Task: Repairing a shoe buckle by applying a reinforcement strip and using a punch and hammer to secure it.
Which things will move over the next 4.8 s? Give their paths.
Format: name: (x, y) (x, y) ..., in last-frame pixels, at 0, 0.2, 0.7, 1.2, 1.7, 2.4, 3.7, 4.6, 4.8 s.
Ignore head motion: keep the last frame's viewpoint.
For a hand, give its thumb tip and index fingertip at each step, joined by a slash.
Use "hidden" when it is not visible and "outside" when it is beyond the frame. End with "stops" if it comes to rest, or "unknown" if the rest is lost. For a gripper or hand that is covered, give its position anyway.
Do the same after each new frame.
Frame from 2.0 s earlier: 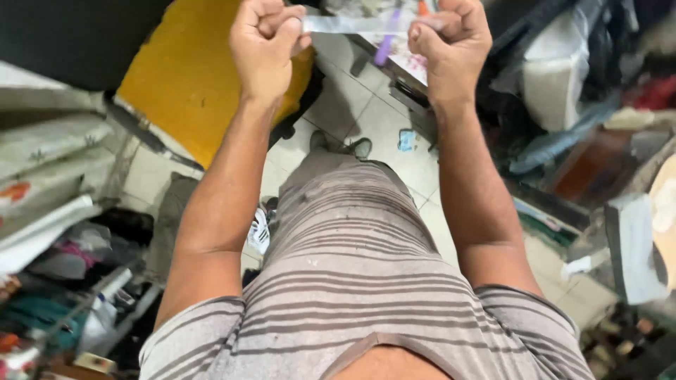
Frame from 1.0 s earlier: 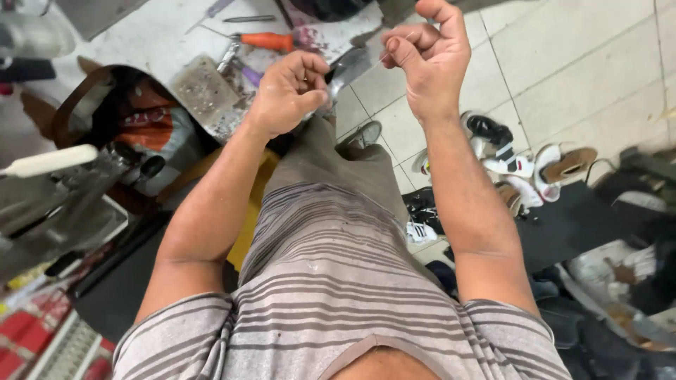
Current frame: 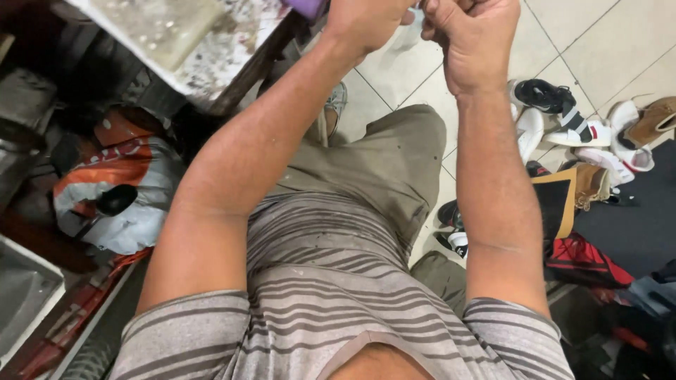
translucent plastic strip: (410, 26) (382, 31) (376, 34) (391, 0) outside outside (275, 27) outside (251, 2)
left hand: (404, 7)/(405, 5) (387, 2)/(383, 5) (363, 36)/(369, 25) (381, 10)/(384, 8) outside (320, 14)/outside (241, 62)/(241, 48) outside outside
right hand: outside/(438, 4) (395, 19)/(410, 23) (368, 50)/(382, 50) (382, 33)/(400, 19) (358, 2)/outside (308, 36)/(303, 11) outside (329, 6)/(340, 0) (325, 25)/(334, 21)

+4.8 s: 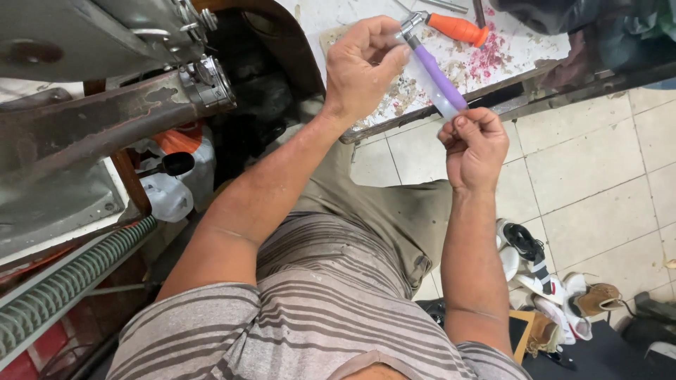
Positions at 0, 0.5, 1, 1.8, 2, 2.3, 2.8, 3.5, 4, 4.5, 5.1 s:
translucent plastic strip: (431, 82) (408, 94) (431, 103) (445, 99) (447, 93) (454, 92) (447, 89) (435, 92) (347, 78) (330, 70) (327, 75)
left hand: (405, 50)/(401, 30) (397, 43)/(390, 29) (418, 92)/(409, 76) (404, 84)/(400, 63) (417, 74)/(411, 49) (420, 70)/(415, 51) (409, 63)/(398, 57) (386, 63)/(378, 64) (289, 70)/(280, 72) (271, 70)/(260, 70) (270, 80)/(260, 81)
right hand: (456, 118)/(467, 119) (415, 141)/(426, 139) (425, 139)/(436, 127) (491, 114)/(498, 114) (485, 119)/(494, 123) (488, 119)/(497, 124) (489, 118)/(500, 121) (477, 116)/(487, 120) (403, 81)/(409, 83) (384, 63)/(382, 69) (385, 63)/(378, 72)

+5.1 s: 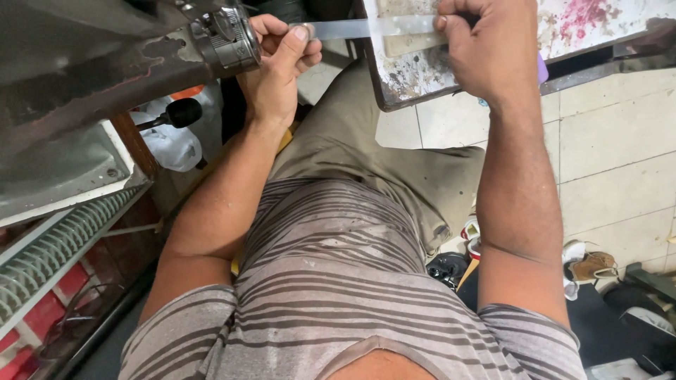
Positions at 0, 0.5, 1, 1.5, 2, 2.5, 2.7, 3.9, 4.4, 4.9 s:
translucent plastic strip: (372, 27) (379, 27) (383, 26) (384, 25) (373, 33) (372, 32) (374, 34) (425, 26) (408, 18) (403, 30)
left hand: (299, 30)/(286, 29) (310, 34)/(288, 24) (314, 29)/(300, 29) (309, 29)/(306, 26) (303, 35)/(302, 42) (302, 37)/(295, 35) (306, 41)/(296, 37) (406, 60)/(417, 62) (399, 68)/(408, 65) (389, 71)/(402, 73)
right hand: (449, 16)/(438, 29) (455, 18)/(449, 16) (459, 18)/(454, 12) (456, 18)/(453, 12) (452, 16)/(441, 17) (450, 17)/(438, 21) (448, 19)/(442, 26) (484, 39)/(482, 25) unknown

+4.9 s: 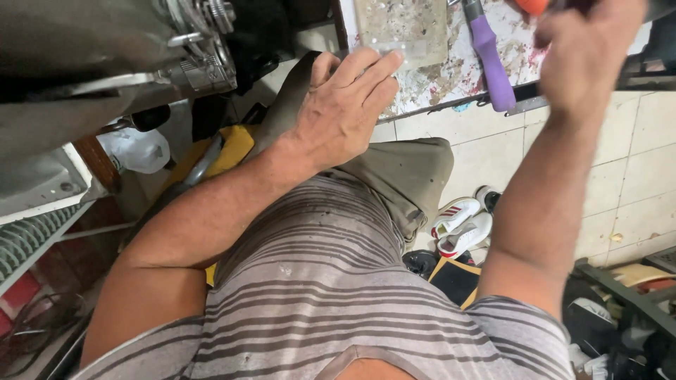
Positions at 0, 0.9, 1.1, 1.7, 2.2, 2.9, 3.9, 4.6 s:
metal hole punch: hidden hidden (447, 62) (449, 42) (443, 50) hidden (461, 26) (466, 18)

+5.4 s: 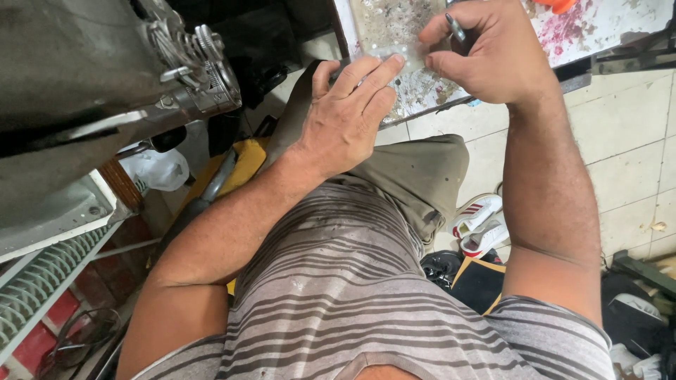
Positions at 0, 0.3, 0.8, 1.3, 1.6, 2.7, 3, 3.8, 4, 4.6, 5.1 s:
metal hole punch: (455, 27) (450, 30) (433, 27) (494, 69) (409, 109) hidden hidden (455, 72) (444, 43) (448, 44) (440, 41)
right hand: (428, 55)/(425, 45) (433, 51)/(425, 46) (412, 37)/(407, 45) (501, 72)/(488, 32) (452, 55)/(446, 63) (367, 167)/(369, 162) (367, 164)/(371, 155) (453, 72)/(455, 62) (446, 41)/(455, 32) (450, 41)/(460, 33) (427, 43)/(437, 38)

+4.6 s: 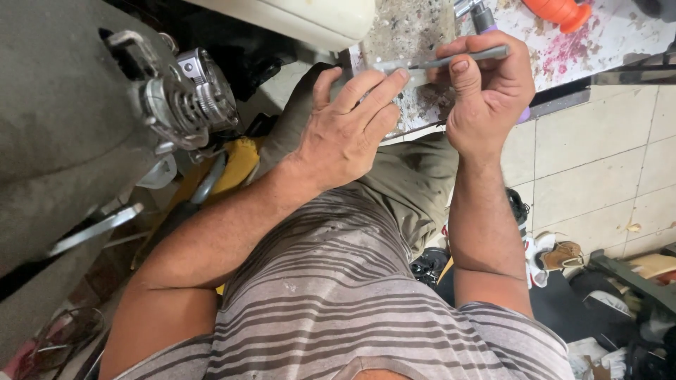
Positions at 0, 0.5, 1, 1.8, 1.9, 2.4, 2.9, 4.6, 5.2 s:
translucent plastic strip: (393, 65) (398, 61) (417, 69) (453, 84) (453, 84) (453, 84) (453, 84) (423, 99) (424, 107)
metal hole punch: (461, 58) (454, 57) (455, 57) (443, 56) (447, 58) (447, 58) (442, 59) hidden hidden
purple-handled hammer: (484, 23) (484, 23) (484, 23) (523, 50) (538, 61) (548, 111) (520, 86) (512, 62) (512, 62)
left hand: (378, 115)/(385, 121) (385, 111)/(397, 109) (450, 61)/(466, 45) (437, 54)/(447, 58) (442, 57)/(456, 55) (446, 66)/(455, 50) (440, 61)/(457, 42) unknown
right hand: (463, 56)/(473, 47) (440, 59)/(449, 52) (442, 56)/(463, 97) (523, 76)/(519, 65) (535, 86)/(536, 63) (558, 138)/(576, 107) (536, 114)/(531, 95) (432, 86)/(429, 72) (433, 97)/(439, 79)

